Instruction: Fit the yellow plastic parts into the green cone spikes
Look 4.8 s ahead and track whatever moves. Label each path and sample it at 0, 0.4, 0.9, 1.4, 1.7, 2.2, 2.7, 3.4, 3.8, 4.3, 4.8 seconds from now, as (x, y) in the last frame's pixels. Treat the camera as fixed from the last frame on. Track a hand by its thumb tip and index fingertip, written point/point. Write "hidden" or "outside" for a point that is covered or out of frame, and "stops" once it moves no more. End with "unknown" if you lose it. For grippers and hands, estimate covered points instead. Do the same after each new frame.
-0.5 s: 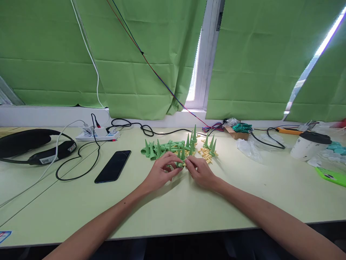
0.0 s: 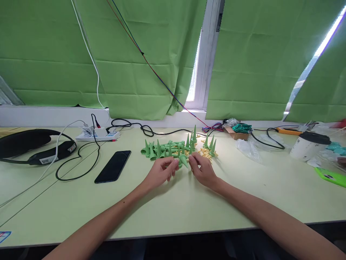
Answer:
green cone spike with yellow part: (183, 160) (182, 167) (182, 168) (181, 165) (181, 166) (184, 163) (182, 166) stops
left hand: (180, 160)/(177, 172) (181, 161)/(180, 173) (183, 167)/(180, 166) (184, 169)/(183, 164) (184, 170)/(183, 166) (184, 166)/(179, 173) (181, 160)/(181, 175) (182, 164)/(181, 171) (184, 168)/(180, 170) (181, 171)/(181, 171) (180, 169)/(186, 164)

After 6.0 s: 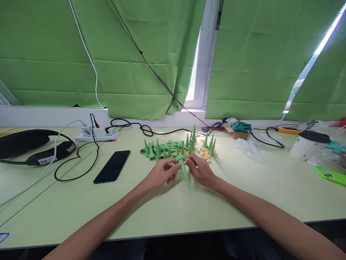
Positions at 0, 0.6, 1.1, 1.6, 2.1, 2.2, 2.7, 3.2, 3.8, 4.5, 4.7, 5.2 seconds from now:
left hand: (182, 164)/(179, 172) (183, 169)/(181, 163) (179, 169)/(183, 166) (180, 168)/(178, 167) (182, 161)/(178, 174) (182, 162)/(179, 174) (182, 163)/(178, 174) (183, 166)/(180, 172) (184, 168)/(181, 168) (181, 168)/(180, 168) (180, 168)/(181, 168) (180, 168)/(184, 163)

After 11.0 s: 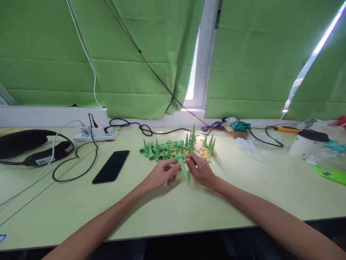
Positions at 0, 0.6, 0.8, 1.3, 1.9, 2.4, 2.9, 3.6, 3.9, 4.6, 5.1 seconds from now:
left hand: (182, 165)/(179, 173) (185, 171)/(183, 164) (185, 172)/(181, 164) (184, 170)/(182, 168) (183, 167)/(181, 172) (179, 159)/(180, 171) (180, 162)/(179, 171) (183, 169)/(180, 169) (183, 170)/(182, 168) (181, 164)/(177, 164) (181, 163)/(179, 173)
right hand: (187, 160)/(186, 164) (187, 159)/(190, 168) (188, 160)/(191, 169) (187, 160)/(193, 170) (187, 161)/(188, 167) (186, 161)/(187, 167) (186, 162)/(187, 167) (185, 162)/(193, 170) (185, 162)/(193, 170) (188, 158)/(192, 167) (186, 161)/(186, 168)

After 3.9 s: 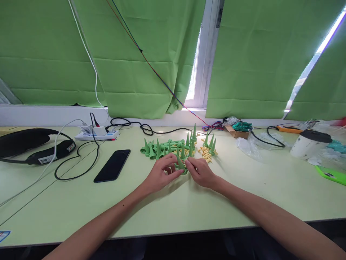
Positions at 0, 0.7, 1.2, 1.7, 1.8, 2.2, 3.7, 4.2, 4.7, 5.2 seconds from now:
left hand: (184, 170)/(182, 168) (181, 164)/(177, 164) (182, 162)/(179, 172) (184, 171)/(179, 168) (184, 171)/(180, 167) (184, 172)/(182, 168) (181, 161)/(178, 172) (182, 164)/(178, 172) (184, 167)/(179, 169) (183, 170)/(182, 168)
right hand: (186, 161)/(194, 170) (189, 158)/(193, 166) (187, 161)/(186, 167) (186, 162)/(192, 170) (186, 162)/(192, 170) (187, 162)/(193, 170) (186, 162)/(187, 168) (186, 162)/(188, 168) (185, 163)/(193, 171) (186, 163)/(194, 171)

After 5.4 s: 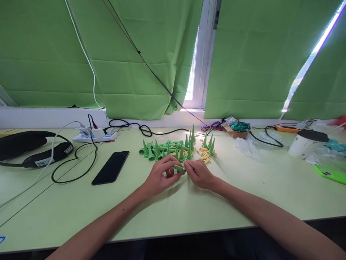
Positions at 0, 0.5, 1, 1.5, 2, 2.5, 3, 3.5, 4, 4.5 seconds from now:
left hand: (181, 173)/(183, 170) (176, 173)/(182, 168) (179, 162)/(177, 168) (182, 166)/(178, 172) (184, 173)/(180, 169) (183, 171)/(181, 170) (180, 169)/(178, 166) (178, 159)/(175, 172) (181, 166)/(176, 171) (182, 172)/(181, 171)
right hand: (184, 164)/(193, 172) (185, 163)/(193, 171) (186, 160)/(189, 168) (185, 164)/(185, 170) (185, 163)/(190, 171) (186, 163)/(191, 173) (186, 162)/(192, 172) (185, 162)/(188, 170) (185, 163)/(187, 170) (184, 165)/(193, 173)

